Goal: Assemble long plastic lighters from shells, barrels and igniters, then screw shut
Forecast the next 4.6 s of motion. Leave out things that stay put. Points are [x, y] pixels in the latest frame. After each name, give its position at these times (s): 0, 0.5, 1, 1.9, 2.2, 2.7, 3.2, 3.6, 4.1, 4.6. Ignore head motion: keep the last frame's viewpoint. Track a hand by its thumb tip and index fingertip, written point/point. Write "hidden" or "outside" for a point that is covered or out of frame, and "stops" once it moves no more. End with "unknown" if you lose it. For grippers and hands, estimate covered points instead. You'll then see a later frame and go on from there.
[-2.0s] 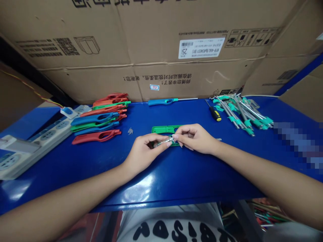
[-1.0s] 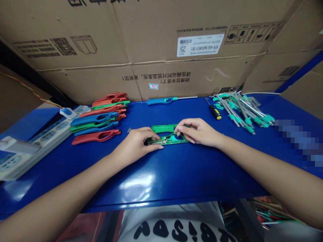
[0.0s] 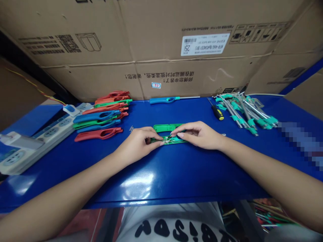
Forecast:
left hand: [164, 143]/[166, 142] [165, 142]/[165, 142] [165, 143]/[164, 143] [162, 144]/[165, 143] [164, 146]/[163, 144] [164, 144]/[164, 144] [161, 145]/[162, 139] [169, 154]/[177, 145] [170, 152]/[176, 145] [164, 146]/[170, 143]
right hand: [177, 136]/[171, 136] [178, 145]/[168, 142] [178, 145]/[168, 141] [178, 143]/[169, 140] [177, 143]/[169, 141] [178, 144]/[169, 142] [185, 139]/[181, 138] [184, 142]/[183, 142] [183, 140]/[184, 140] [188, 134]/[185, 133]

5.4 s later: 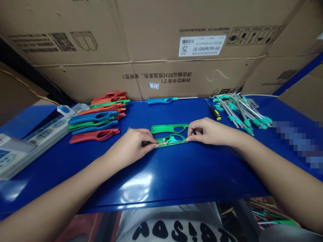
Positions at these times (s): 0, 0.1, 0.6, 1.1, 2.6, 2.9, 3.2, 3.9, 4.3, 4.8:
green lighter cover shell: [168, 128] [168, 128] [168, 128] [169, 128] [166, 140] stops
right hand: [185, 141]/[191, 140] [186, 141]/[191, 140] [186, 130]/[179, 129] [184, 132]/[184, 131] [177, 145]/[171, 136] stops

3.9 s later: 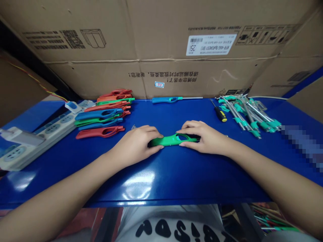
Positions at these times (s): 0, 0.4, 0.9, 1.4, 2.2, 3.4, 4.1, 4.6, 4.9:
green lighter cover shell: [170, 140] [170, 140] [170, 140] [171, 140] [169, 137] [161, 127] stops
green lighter shell with barrel and trigger: [171, 145] [171, 144] [171, 144] [172, 144] [174, 142] [174, 138] stops
left hand: [162, 146]/[163, 141] [162, 147]/[163, 140] [163, 146]/[163, 140] [161, 147]/[162, 141] [162, 145]/[165, 138] [167, 147]/[177, 143] stops
right hand: [180, 145]/[176, 136] [181, 144]/[176, 136] [181, 143]/[175, 134] [186, 144]/[178, 133] [187, 140]/[188, 133] [185, 139]/[184, 139] [186, 141]/[183, 141] [187, 143]/[182, 142] [186, 144]/[181, 142]

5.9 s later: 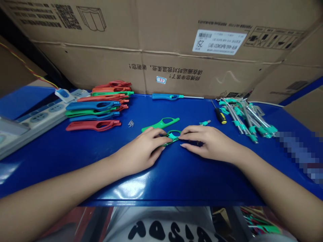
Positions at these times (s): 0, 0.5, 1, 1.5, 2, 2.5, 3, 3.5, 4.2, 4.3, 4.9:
right hand: [183, 145]/[178, 141] [183, 146]/[177, 141] [182, 146]/[177, 143] [182, 145]/[176, 143] [181, 146]/[176, 142] [182, 147]/[176, 142] [182, 149]/[176, 144] [181, 152]/[176, 146] [185, 148]/[180, 144] stops

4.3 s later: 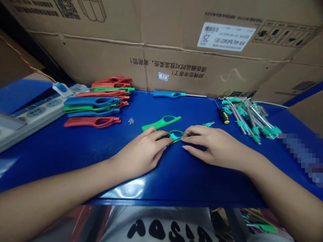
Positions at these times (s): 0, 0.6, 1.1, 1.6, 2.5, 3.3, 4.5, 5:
left hand: [166, 146]/[176, 141] [165, 146]/[177, 143] [165, 147]/[176, 143] [166, 145]/[177, 140] [151, 130]/[154, 122] [162, 144]/[163, 143] stops
right hand: [186, 148]/[180, 144] [185, 149]/[179, 145] [185, 148]/[179, 147] [190, 135]/[183, 134] [186, 146]/[177, 132] [179, 163]/[165, 146] [181, 151]/[169, 141] [179, 153]/[167, 141]

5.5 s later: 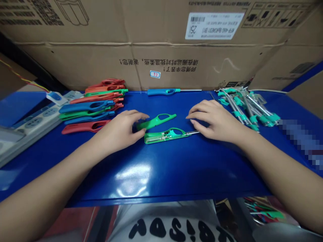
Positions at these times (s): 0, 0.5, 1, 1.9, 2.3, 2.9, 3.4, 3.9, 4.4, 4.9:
green lighter cover shell: [155, 122] [153, 119] [165, 125] [162, 134] [164, 136] [164, 136] [165, 137] [167, 134] stops
left hand: [148, 129]/[150, 120] [148, 126]/[146, 121] [159, 128]/[161, 120] [156, 143]/[159, 133] [160, 143]/[162, 133] [160, 142]/[162, 136] [158, 144]/[161, 137] [165, 142]/[163, 139] [165, 140]/[168, 127] [166, 142]/[170, 135]
right hand: [193, 122]/[187, 121] [188, 137]/[192, 139] [190, 123]/[189, 122] [187, 138]/[188, 135] [188, 141]/[189, 135] [187, 140]/[190, 138] [187, 141]/[190, 140] [183, 138]/[186, 137] [176, 132]/[176, 133] [176, 138]/[173, 133]

